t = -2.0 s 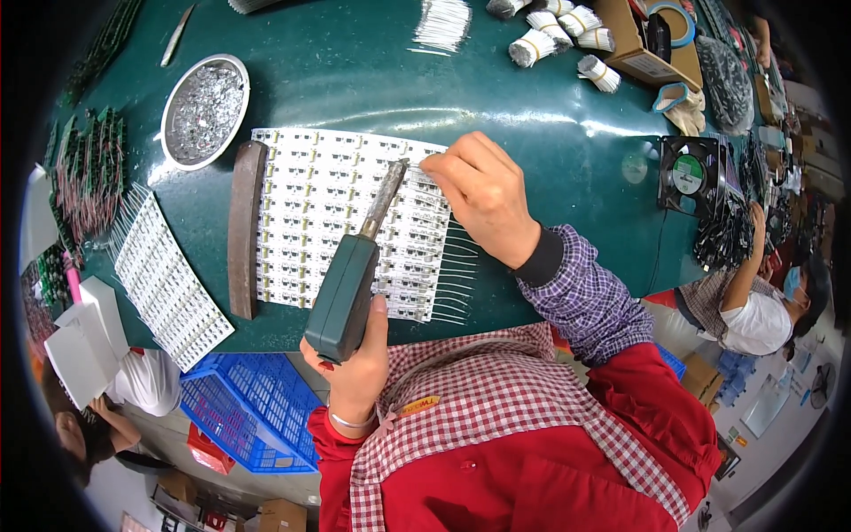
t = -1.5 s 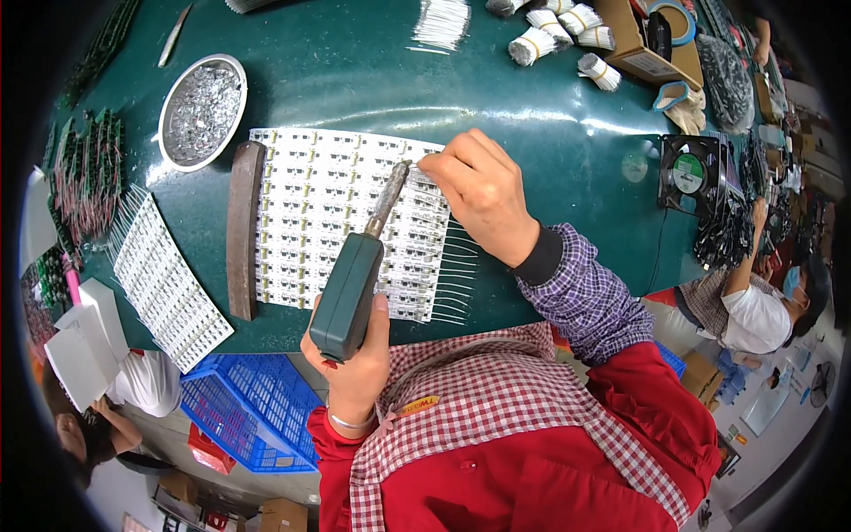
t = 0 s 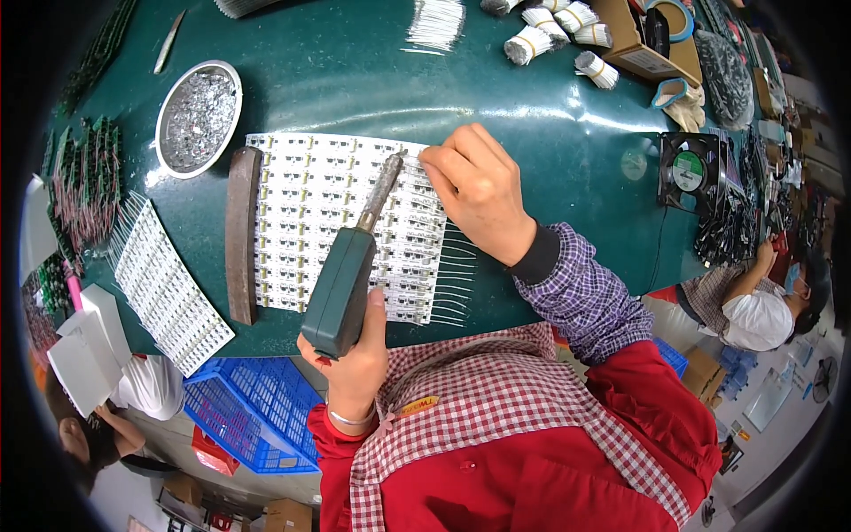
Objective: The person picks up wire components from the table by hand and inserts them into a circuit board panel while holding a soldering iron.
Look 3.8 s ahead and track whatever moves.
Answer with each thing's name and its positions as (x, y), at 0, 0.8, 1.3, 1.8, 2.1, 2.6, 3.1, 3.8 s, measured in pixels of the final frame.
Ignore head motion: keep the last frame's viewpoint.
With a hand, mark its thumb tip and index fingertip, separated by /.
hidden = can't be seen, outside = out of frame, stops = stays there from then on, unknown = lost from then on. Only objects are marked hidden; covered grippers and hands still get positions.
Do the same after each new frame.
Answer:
green soldering gun: (348, 254) (325, 257) (326, 257) (339, 252) (350, 246) (344, 250) (327, 251) (312, 259)
short white wire: hidden (415, 51) (429, 77) (419, 150) (418, 151) (417, 152) hidden hidden
left hand: (378, 293)/(360, 286) (357, 295)/(337, 284) (358, 295)/(336, 282) (370, 291)/(350, 277) (381, 289)/(363, 279) (377, 290)/(357, 279) (358, 292)/(328, 270) (346, 298)/(315, 278)
right hand: (433, 164)/(432, 162) (429, 53)/(435, 44) (453, 82)/(450, 70) (437, 158)/(438, 152) (438, 159)/(438, 153) (437, 161)/(436, 153) (446, 94)/(449, 89) (438, 43)/(439, 40)

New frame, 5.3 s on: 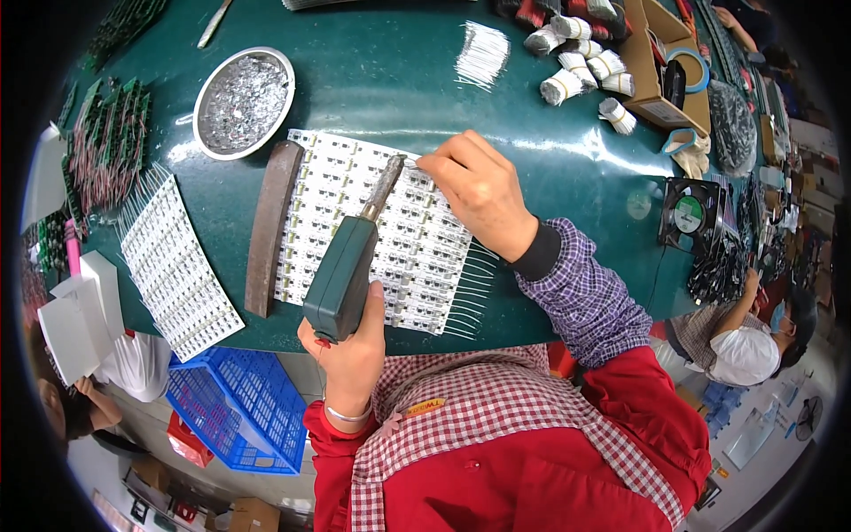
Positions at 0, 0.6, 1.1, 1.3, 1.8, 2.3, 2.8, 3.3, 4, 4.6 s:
green soldering gun: (352, 243) (342, 253) (344, 254) (349, 252) (338, 256) (332, 263) (343, 261) (348, 260) (350, 259) (123, 359)
left hand: (383, 291)/(361, 279) (372, 296)/(356, 284) (372, 296)/(358, 284) (374, 296)/(360, 285) (370, 298)/(352, 287) (364, 303)/(345, 290) (372, 305)/(355, 293) (373, 302)/(361, 294) (375, 301)/(361, 290) (162, 303)/(141, 295)

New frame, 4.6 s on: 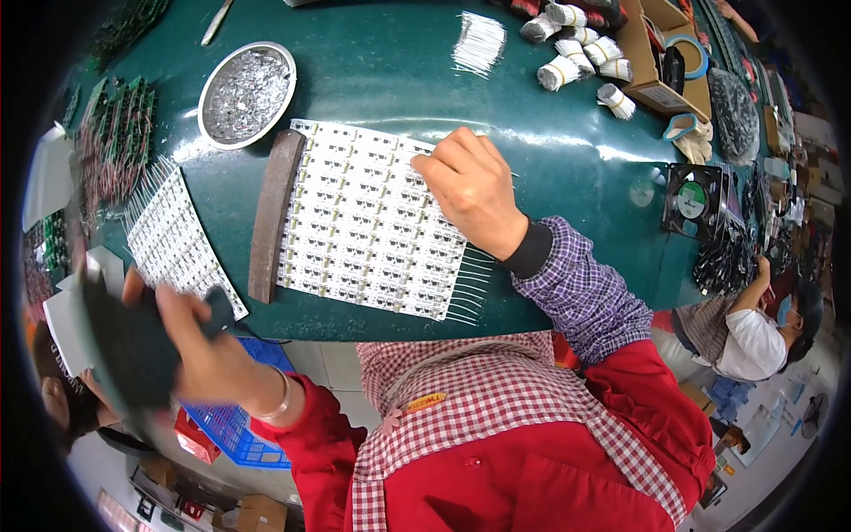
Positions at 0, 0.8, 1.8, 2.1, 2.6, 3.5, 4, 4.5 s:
green soldering gun: (126, 339) (324, 254) (328, 256) (325, 260) (335, 262) (332, 265) (346, 259) (337, 264)
left hand: (166, 284)/(146, 278) (360, 295)/(336, 276) (362, 298)/(341, 285) (350, 301)/(330, 283) (357, 302)/(338, 286) (361, 304)/(343, 294) (370, 299)/(355, 288) (365, 304)/(348, 293)

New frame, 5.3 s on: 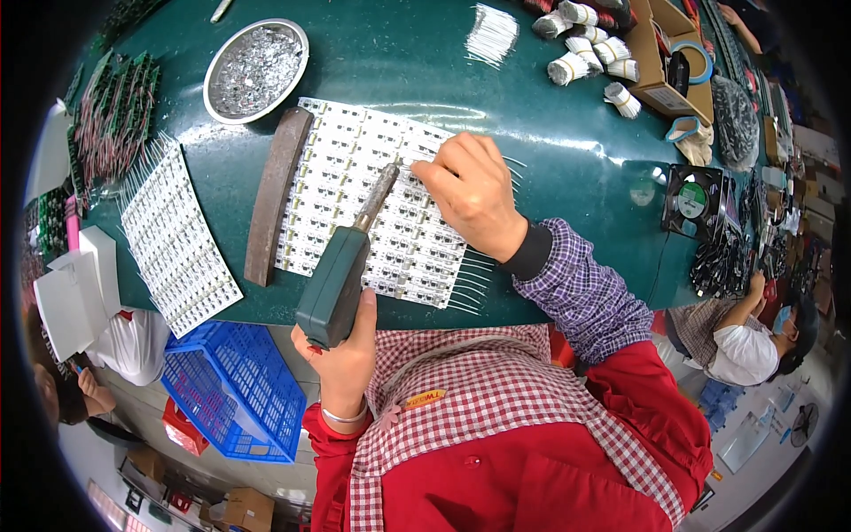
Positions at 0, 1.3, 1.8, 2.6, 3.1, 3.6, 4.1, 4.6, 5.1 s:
green soldering gun: (344, 250) (340, 260) (339, 261) (340, 268) (340, 270) (327, 270) (324, 269) (290, 274) (286, 249)
left hand: (370, 294)/(354, 285) (367, 300)/(349, 290) (367, 301)/(350, 293) (368, 311)/(353, 302) (369, 309)/(352, 298) (354, 309)/(330, 290) (355, 309)/(335, 296) (323, 300)/(307, 289) (325, 282)/(296, 283)
right hand: (434, 182)/(422, 169) (428, 187)/(422, 180) (429, 185)/(421, 180) (428, 190)/(424, 186) (426, 190)/(424, 187) (430, 174)/(433, 171) (482, 59)/(487, 54) (466, 62)/(468, 58) (466, 58)/(470, 53)

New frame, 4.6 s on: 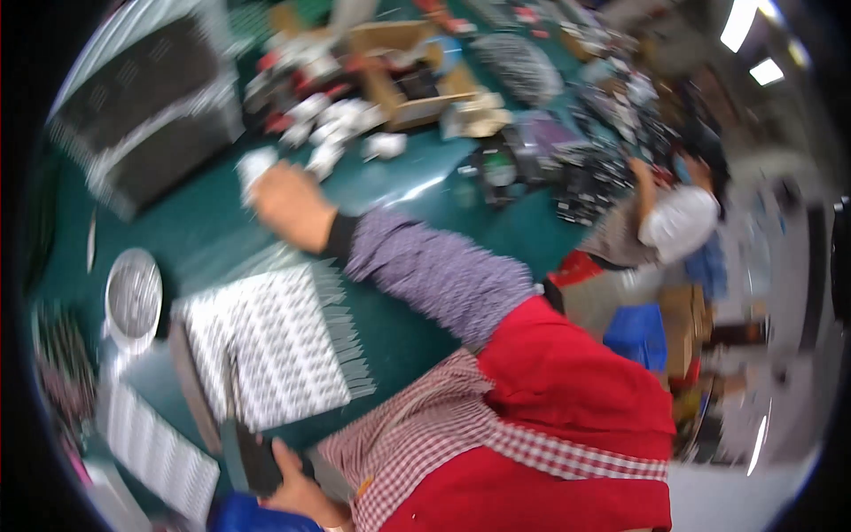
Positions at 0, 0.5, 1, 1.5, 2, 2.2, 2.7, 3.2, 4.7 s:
green soldering gun: (241, 432) (225, 415) (227, 437) (256, 432) (275, 417) (276, 413) (270, 421) (274, 425) (275, 433)
left hand: (274, 440)/(259, 438) (264, 426)/(247, 437) (264, 443)/(247, 438) (296, 446)/(266, 440) (307, 440)/(285, 436) (311, 436)/(291, 434) (305, 438)/(288, 438) (308, 443)/(284, 438) (308, 446)/(293, 446)
right hand: (266, 204)/(266, 200) (262, 204)/(262, 197) (268, 257)/(271, 255) (284, 326)/(276, 325) (295, 327)/(283, 329) (295, 327)/(283, 330) (295, 328)/(284, 329) (295, 336)/(282, 337) (295, 341)/(285, 343)

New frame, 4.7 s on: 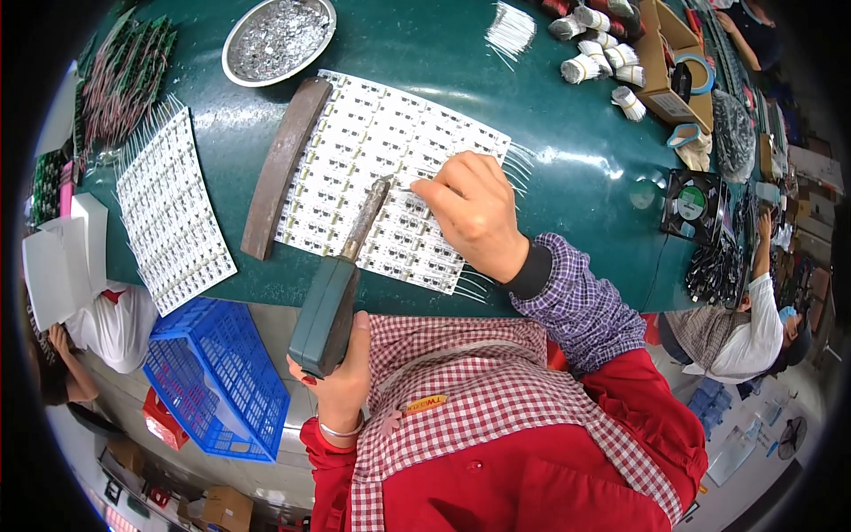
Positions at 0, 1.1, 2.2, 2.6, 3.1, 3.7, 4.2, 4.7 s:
green soldering gun: (334, 277) (336, 280) (340, 282) (334, 289) (342, 287) (336, 293) (339, 295) (332, 297)
small bunch of white wires: (407, 186) (406, 187) (405, 192) (404, 194) (403, 200) stops
left hand: (363, 313)/(345, 303) (362, 321)/(345, 306) (365, 323)/(352, 313) (363, 326)/(343, 312) (365, 330)/(343, 312) (362, 330)/(346, 320) (364, 332)/(347, 324) (361, 336)/(338, 317)
right hand: (435, 197)/(425, 191) (435, 198)/(426, 194) (431, 202)/(424, 200) (429, 205)/(424, 202) (426, 209)/(417, 205) stops

